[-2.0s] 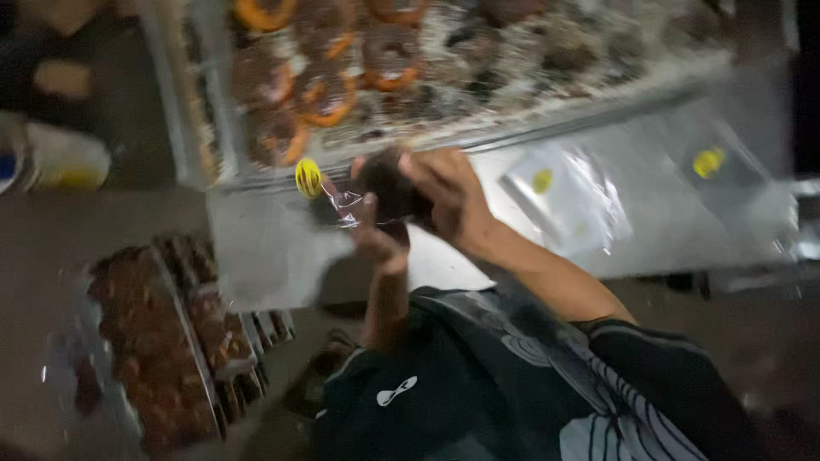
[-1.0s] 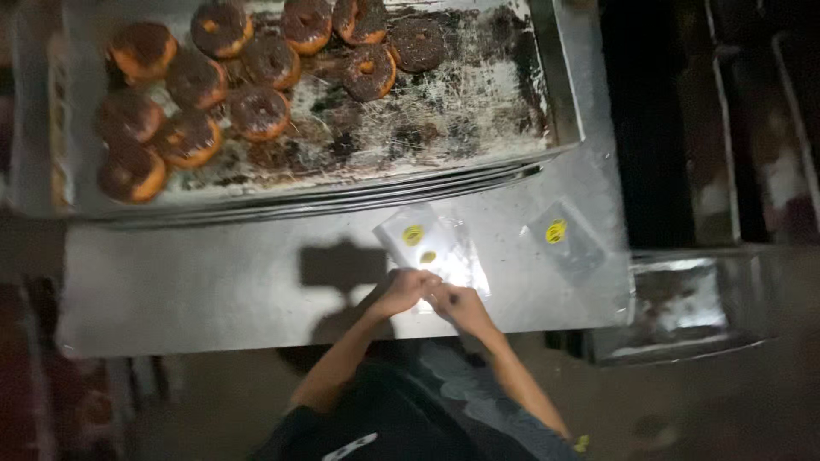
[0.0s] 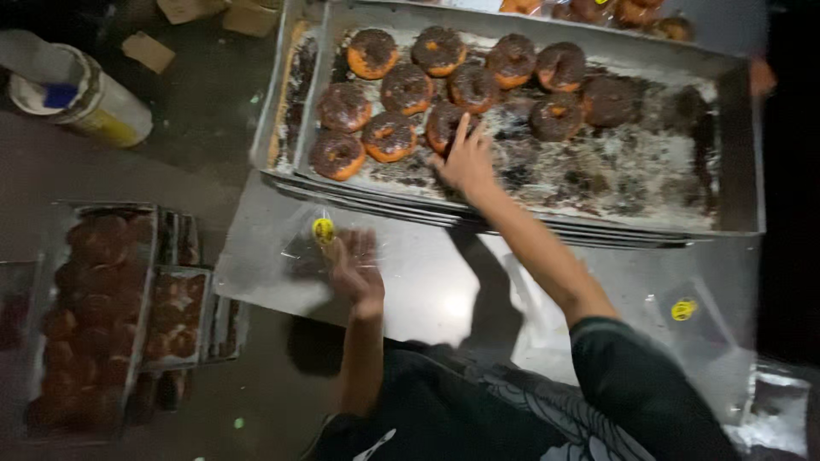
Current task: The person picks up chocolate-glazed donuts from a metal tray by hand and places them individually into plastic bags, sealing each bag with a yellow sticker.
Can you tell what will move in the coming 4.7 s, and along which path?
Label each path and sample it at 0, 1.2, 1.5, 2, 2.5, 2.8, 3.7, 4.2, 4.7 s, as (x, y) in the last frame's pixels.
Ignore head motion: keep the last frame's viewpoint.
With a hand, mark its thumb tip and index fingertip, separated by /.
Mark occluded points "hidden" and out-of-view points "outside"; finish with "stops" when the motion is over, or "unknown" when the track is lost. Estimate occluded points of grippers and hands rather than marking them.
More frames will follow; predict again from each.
chocolate-glazed donut: (389, 136) (389, 136) (389, 136) (389, 136) (375, 138) (345, 239) hidden hidden hidden
clear plastic bag with yellow sticker: hidden (567, 298) (590, 321) (573, 254) (266, 247) (280, 232) hidden hidden hidden
clear plastic bag with yellow sticker: hidden hidden hidden hidden hidden hidden (555, 304) (579, 331) (431, 231)
left hand: (332, 244)/(334, 229) (572, 319)/(577, 310) (592, 334)/(589, 330) (577, 310)/(581, 298) (257, 260)/(252, 243) (270, 251)/(266, 219) (552, 322)/(554, 318) (581, 346)/(580, 338) (436, 235)/(448, 233)
right hand: (433, 154)/(470, 113) (594, 281)/(610, 261) (581, 351)/(579, 351) (607, 270)/(587, 258) (367, 162)/(368, 113) (357, 249)/(354, 218) (592, 290)/(614, 268) (579, 353)/(580, 352) (477, 254)/(467, 241)

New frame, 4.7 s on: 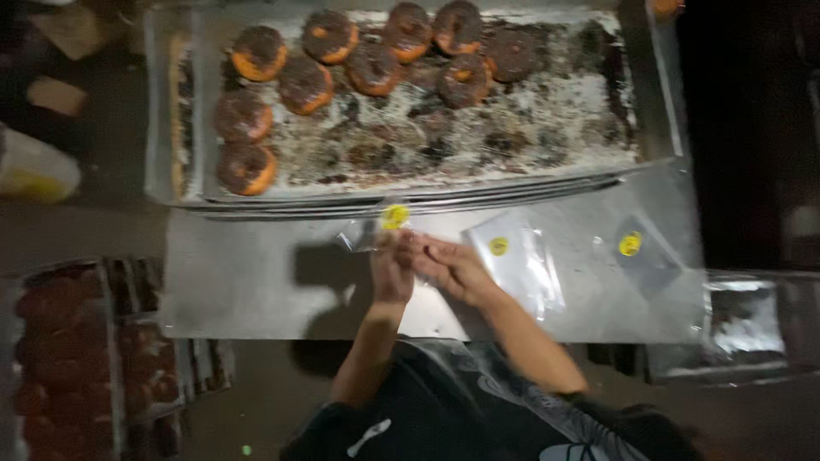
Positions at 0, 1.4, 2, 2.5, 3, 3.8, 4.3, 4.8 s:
chocolate-glazed donut: (305, 85) (305, 85) (305, 85) (305, 85) (284, 254) hidden hidden hidden
clear plastic bag with yellow sticker: hidden (511, 271) (522, 281) (238, 276) (201, 259) hidden hidden hidden
clear plastic bag with yellow sticker: hidden hidden hidden hidden hidden (509, 270) (523, 288) (300, 225)
left hand: (390, 234)/(402, 229) (531, 298)/(529, 289) (525, 294)/(527, 290) (252, 278)/(251, 261) (188, 278)/(186, 251) (512, 291)/(513, 288) (524, 298)/(520, 295) (324, 259)/(303, 228)
right hand: (433, 244)/(423, 234) (535, 247)/(550, 208) (518, 298)/(520, 286) (311, 199)/(317, 171) (289, 252)/(292, 245) (507, 201)/(518, 172) (523, 309)/(529, 308) (344, 235)/(320, 221)

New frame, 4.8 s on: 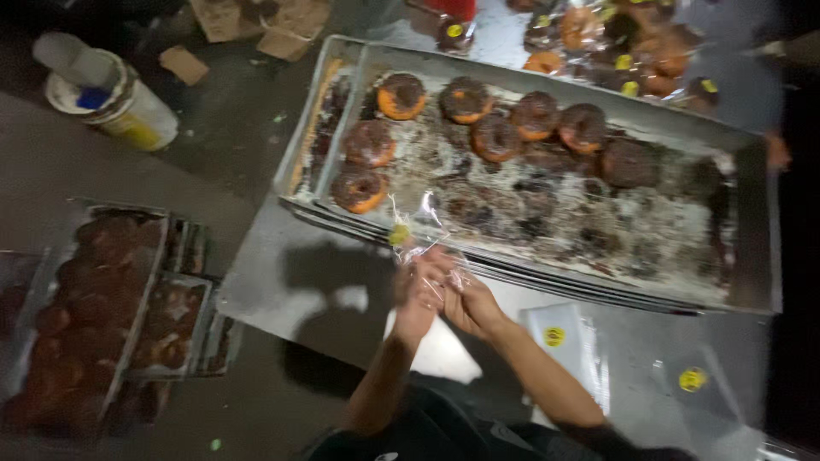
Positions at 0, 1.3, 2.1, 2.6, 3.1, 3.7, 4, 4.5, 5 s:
chocolate-glazed donut: (401, 96) (590, 329) (603, 385) (545, 347) (534, 321) hidden hidden hidden hidden
chocolate-glazed donut: (496, 137) (496, 137) (496, 137) (496, 137) (496, 137) (496, 137) (496, 137) (496, 137) (576, 244)
clear plastic bag with yellow sticker: (418, 246) (532, 316) (523, 280) (475, 246) (518, 277) hidden hidden hidden hidden
clear plastic bag with yellow sticker: hidden hidden hidden hidden hidden (556, 361) (588, 376) (589, 355) (428, 255)
left hand: (428, 283)/(413, 248) (559, 310)/(576, 286) (551, 332)/(544, 330) (473, 259)/(483, 257) (516, 300)/(539, 285) (570, 398)/(573, 388) (572, 387)/(565, 388) (612, 410)/(617, 401) (429, 255)/(435, 243)
right hand: (463, 270)/(439, 248) (562, 342)/(630, 342) (644, 426)/(601, 345) (547, 381)/(576, 331) (534, 354)/(590, 327) (677, 270)/(706, 256) (585, 416)/(581, 403) (606, 375)/(592, 353) (582, 236)/(611, 218)

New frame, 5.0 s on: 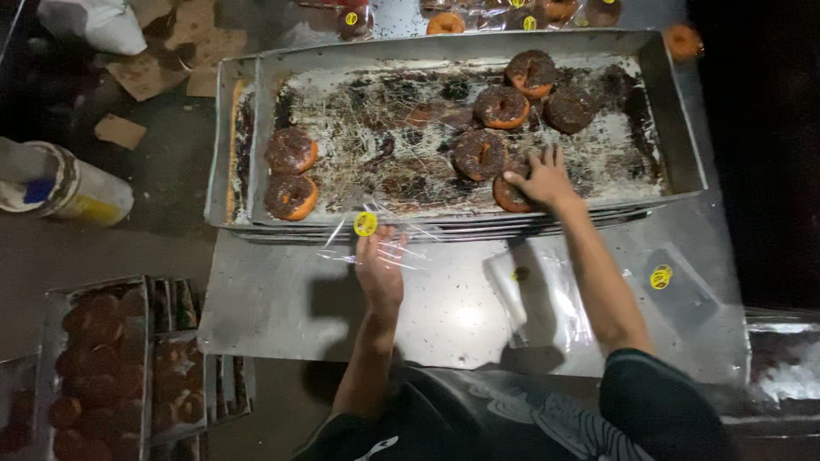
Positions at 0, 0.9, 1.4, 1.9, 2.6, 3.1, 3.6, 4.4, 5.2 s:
chocolate-glazed donut: (479, 154) (479, 154) (479, 154) (479, 154) (455, 172) (434, 251) (483, 273) hidden hidden
chocolate-glazed donut: (516, 188) (501, 208) hidden hidden hidden hidden hidden hidden hidden
clear plastic bag with yellow sticker: (372, 241) (514, 208) hidden hidden hidden hidden hidden hidden hidden
clear plastic bag with yellow sticker: hidden hidden (562, 290) (516, 262) (262, 260) (395, 218) (467, 225) hidden hidden
clear plastic bag with yellow sticker: hidden hidden hidden hidden hidden hidden hidden (549, 309) (347, 264)
left hand: (371, 241)/(376, 228) (540, 279)/(541, 265) (557, 313)/(555, 312) (553, 294)/(553, 290) (270, 267)/(262, 245) (426, 246)/(399, 208) (495, 272)/(488, 223) (543, 311)/(542, 313) (352, 279)/(351, 253)
right hand: (515, 179)/(536, 153) (542, 193)/(539, 188) (559, 331)/(556, 321) (541, 293)/(528, 279) (446, 193)/(462, 155) (442, 277)/(477, 247) (489, 297)/(514, 264) (547, 337)/(540, 337) (367, 282)/(355, 275)

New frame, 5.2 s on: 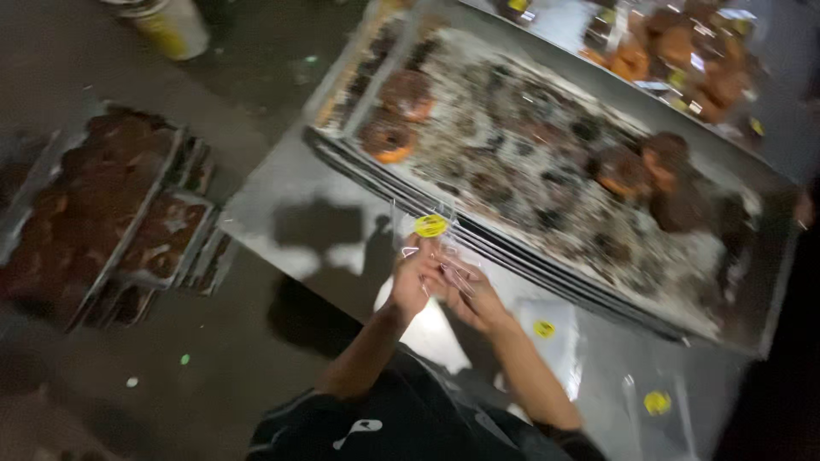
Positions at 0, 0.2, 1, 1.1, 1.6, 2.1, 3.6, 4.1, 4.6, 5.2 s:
chocolate-glazed donut: (387, 137) (406, 138) (499, 251) (514, 237) hidden hidden hidden hidden hidden hidden
chocolate-glazed donut: (665, 158) (665, 158) (665, 158) (665, 158) (665, 158) (665, 158) (471, 283) (586, 297) hidden hidden
clear plastic bag with yellow sticker: (430, 238) (325, 194) (507, 239) (530, 243) hidden hidden hidden hidden hidden hidden
clear plastic bag with yellow sticker: hidden hidden hidden hidden (557, 348) (555, 381) (483, 229) (633, 316) hidden hidden
left hand: (427, 254)/(436, 230) (322, 206)/(322, 191) (500, 267)/(510, 244) (531, 296)/(541, 283) (545, 378)/(549, 374) (556, 406)/(554, 400) (482, 280)/(495, 237) (532, 382)/(535, 368) (530, 384)/(527, 383) (536, 383)/(543, 382)
right hand: (446, 267)/(432, 252) (424, 165)/(401, 117) (491, 290)/(561, 277) (529, 303)/(585, 292) (577, 360)/(588, 339) (550, 401)/(547, 407) (483, 318)/(524, 279) (663, 316)/(659, 303) (521, 411)/(521, 398) (547, 398)/(541, 391)

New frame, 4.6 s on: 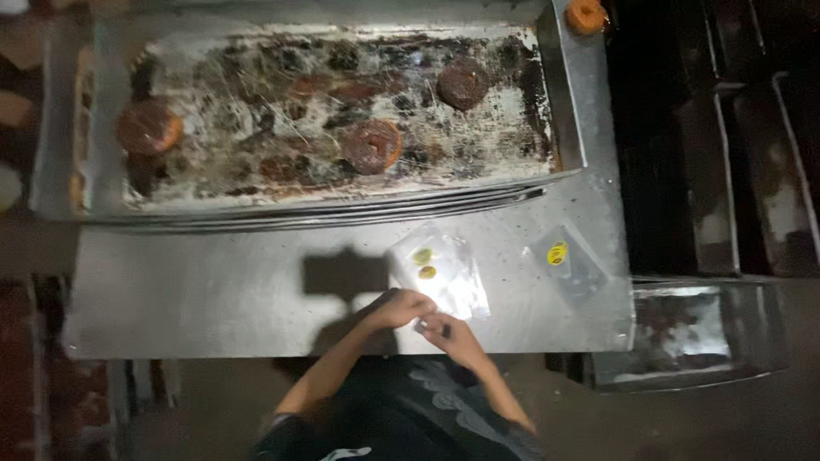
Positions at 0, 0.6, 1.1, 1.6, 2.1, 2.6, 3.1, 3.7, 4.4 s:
chocolate-glazed donut: (370, 146) (370, 146) (370, 146) (370, 146) (370, 146) (352, 146) (275, 223) (319, 235) hidden
clear plastic bag with yellow sticker: (433, 287) (422, 294) (308, 249) (287, 248) (250, 210) (143, 253) (122, 253) (321, 232) hidden
clear plastic bag with yellow sticker: hidden hidden hidden (428, 276) (428, 276) (428, 276) (428, 276) (428, 276) (435, 297)
left hand: (428, 307)/(429, 307) (415, 305)/(421, 300) (344, 285)/(348, 284) (315, 295)/(320, 290) (301, 273)/(305, 249) (166, 243)/(175, 235) (119, 253)/(134, 236) (366, 273)/(374, 257) (435, 319)/(434, 312)
right hand: (427, 335)/(425, 323) (435, 310)/(429, 308) (371, 239)/(351, 239) (332, 246)/(318, 243) (304, 253)/(277, 233) (345, 203)/(314, 156) (267, 250)/(259, 221) (346, 265)/(371, 233) (432, 334)/(430, 327)

